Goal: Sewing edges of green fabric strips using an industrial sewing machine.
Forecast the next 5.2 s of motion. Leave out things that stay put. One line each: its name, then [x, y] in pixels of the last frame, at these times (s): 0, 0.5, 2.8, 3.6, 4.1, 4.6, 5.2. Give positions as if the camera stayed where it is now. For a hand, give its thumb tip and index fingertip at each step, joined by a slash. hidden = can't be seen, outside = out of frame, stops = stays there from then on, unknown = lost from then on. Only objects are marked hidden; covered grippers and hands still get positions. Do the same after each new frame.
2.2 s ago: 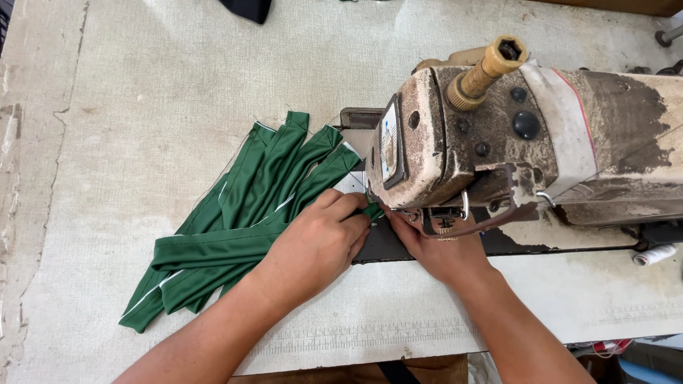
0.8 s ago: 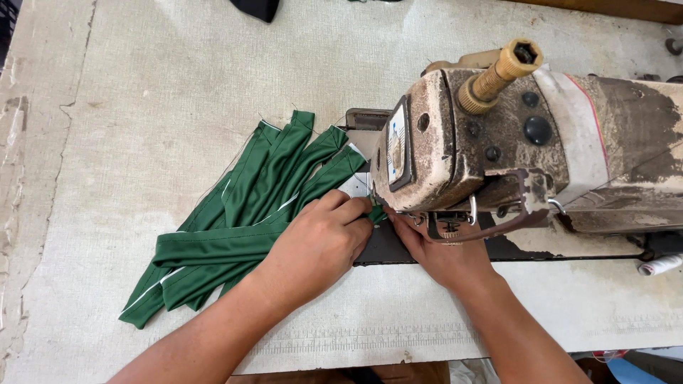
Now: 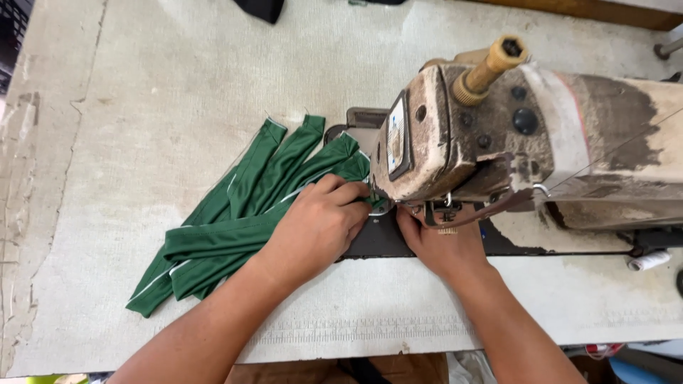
green fabric strip with white edge: [254, 234] [252, 230] [249, 222] [234, 219] [214, 223] [303, 222] [303, 225]
left hand: [364, 211]/[360, 219] [361, 207]/[356, 213] [362, 201]/[358, 204] [344, 191]/[343, 184] [331, 183]/[332, 193] [370, 151]/[365, 157] [369, 152]/[366, 156]
right hand: [401, 210]/[407, 213] [417, 213]/[426, 216] unknown

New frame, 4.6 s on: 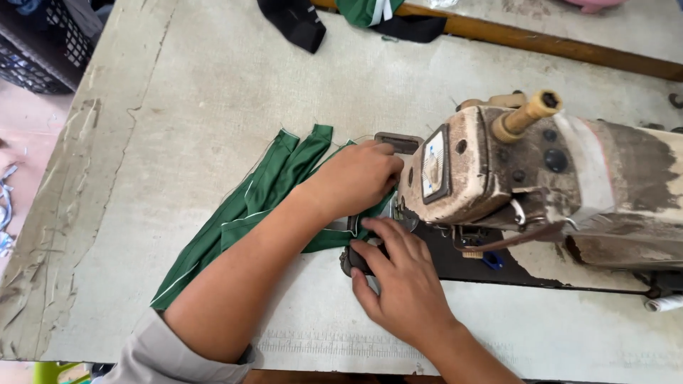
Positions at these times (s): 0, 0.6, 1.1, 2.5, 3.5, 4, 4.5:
green fabric strip with white edge: [326, 239] [325, 241] [322, 239] [304, 230] stops
left hand: [394, 176]/[388, 181] [393, 177]/[389, 180] [385, 180]/[386, 185] outside outside outside outside/[115, 368]
right hand: [357, 271]/[355, 247] [353, 271]/[354, 250] [358, 266]/[356, 249] outside outside unknown

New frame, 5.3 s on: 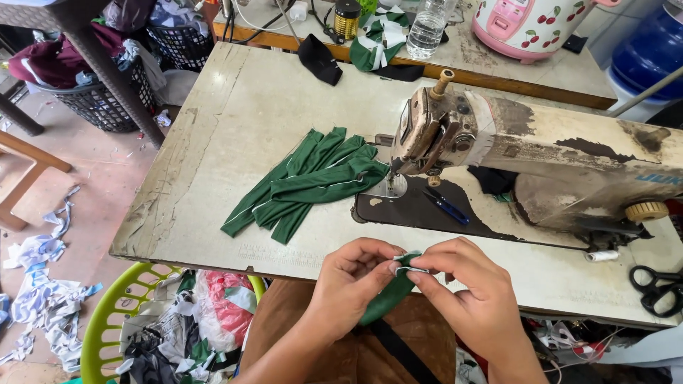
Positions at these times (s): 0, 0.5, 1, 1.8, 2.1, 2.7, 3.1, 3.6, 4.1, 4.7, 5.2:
green fabric strip with white edge: [391, 293] [390, 305] [403, 284] [381, 273] [348, 239] [332, 204] [310, 210] stops
left hand: [396, 264]/[397, 257] [397, 274]/[401, 264] [403, 280]/[401, 272] [339, 313]/[336, 324] [286, 271]/[287, 275] [268, 207]/[268, 198] [388, 202]/[389, 196] [390, 198]/[391, 199] [388, 198]/[390, 200] [384, 198]/[389, 196] [385, 195]/[388, 193]
right hand: [412, 274]/[411, 266] [412, 276]/[413, 266] [414, 277]/[409, 251] [436, 230]/[433, 225] [418, 206]/[417, 207] [406, 193]/[410, 196] [409, 207]/[405, 198] [410, 204]/[424, 205] [409, 201]/[406, 198] [407, 193]/[404, 189] [404, 196]/[410, 200]

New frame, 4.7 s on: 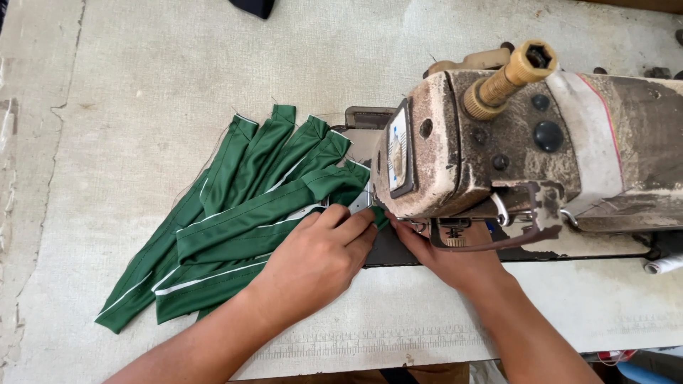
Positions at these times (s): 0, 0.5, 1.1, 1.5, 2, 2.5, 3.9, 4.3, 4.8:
left hand: [364, 242]/[371, 231] [366, 237]/[369, 228] [367, 237]/[372, 228] [366, 234]/[369, 229] [363, 232]/[366, 231] [360, 230]/[365, 230] [363, 224]/[368, 221] [366, 218]/[365, 217] [363, 215]/[360, 218]
right hand: [400, 221]/[394, 211] [396, 224]/[404, 223] [393, 220]/[407, 219] [392, 218]/[409, 218] [394, 216]/[403, 215] [392, 215]/[397, 211] [398, 213]/[404, 217] [539, 243]/[544, 227] [617, 268]/[676, 248]

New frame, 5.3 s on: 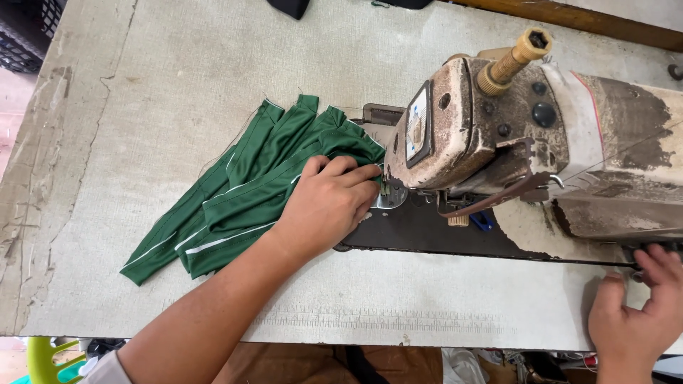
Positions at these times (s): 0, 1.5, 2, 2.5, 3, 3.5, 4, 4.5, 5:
green fabric strip with white edge: [254, 239] [253, 236] [249, 232] [250, 211] [304, 181] stops
green fabric strip with white edge: hidden hidden hidden hidden outside outside outside outside [260, 368]
left hand: [375, 191]/[371, 196] [374, 191]/[371, 191] [356, 172]/[357, 167] [354, 195]/[357, 172] outside outside outside outside outside

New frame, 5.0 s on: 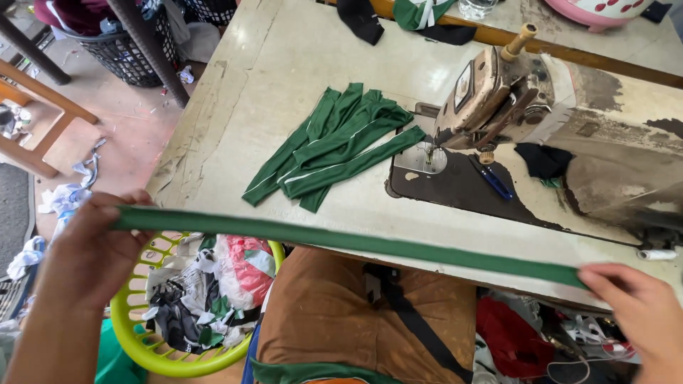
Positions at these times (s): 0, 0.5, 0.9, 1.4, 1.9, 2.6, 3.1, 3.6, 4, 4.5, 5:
green fabric strip with white edge: [352, 242] [304, 125] [357, 142] [347, 139] [347, 153] [344, 158] [349, 153] [344, 162] [349, 155] [350, 155] [337, 169]
left hand: [108, 208]/[111, 207] [247, 33]/[262, 64] [440, 168]/[446, 176] [427, 157]/[433, 160] [422, 165]/[416, 166] [416, 163]/[423, 163] [425, 172]/[425, 172] [424, 163]/[423, 166] [433, 158]/[425, 164] [428, 159]/[427, 161] [423, 158]/[424, 160]
right hand: [584, 271]/[581, 264] [446, 178]/[445, 168] [438, 202]/[448, 190] [441, 175]/[444, 171] [437, 182]/[441, 172] [451, 193]/[454, 180] [444, 181]/[456, 170] [453, 194]/[441, 178] [443, 184]/[453, 161] [442, 179]/[452, 154] [448, 183]/[455, 164]

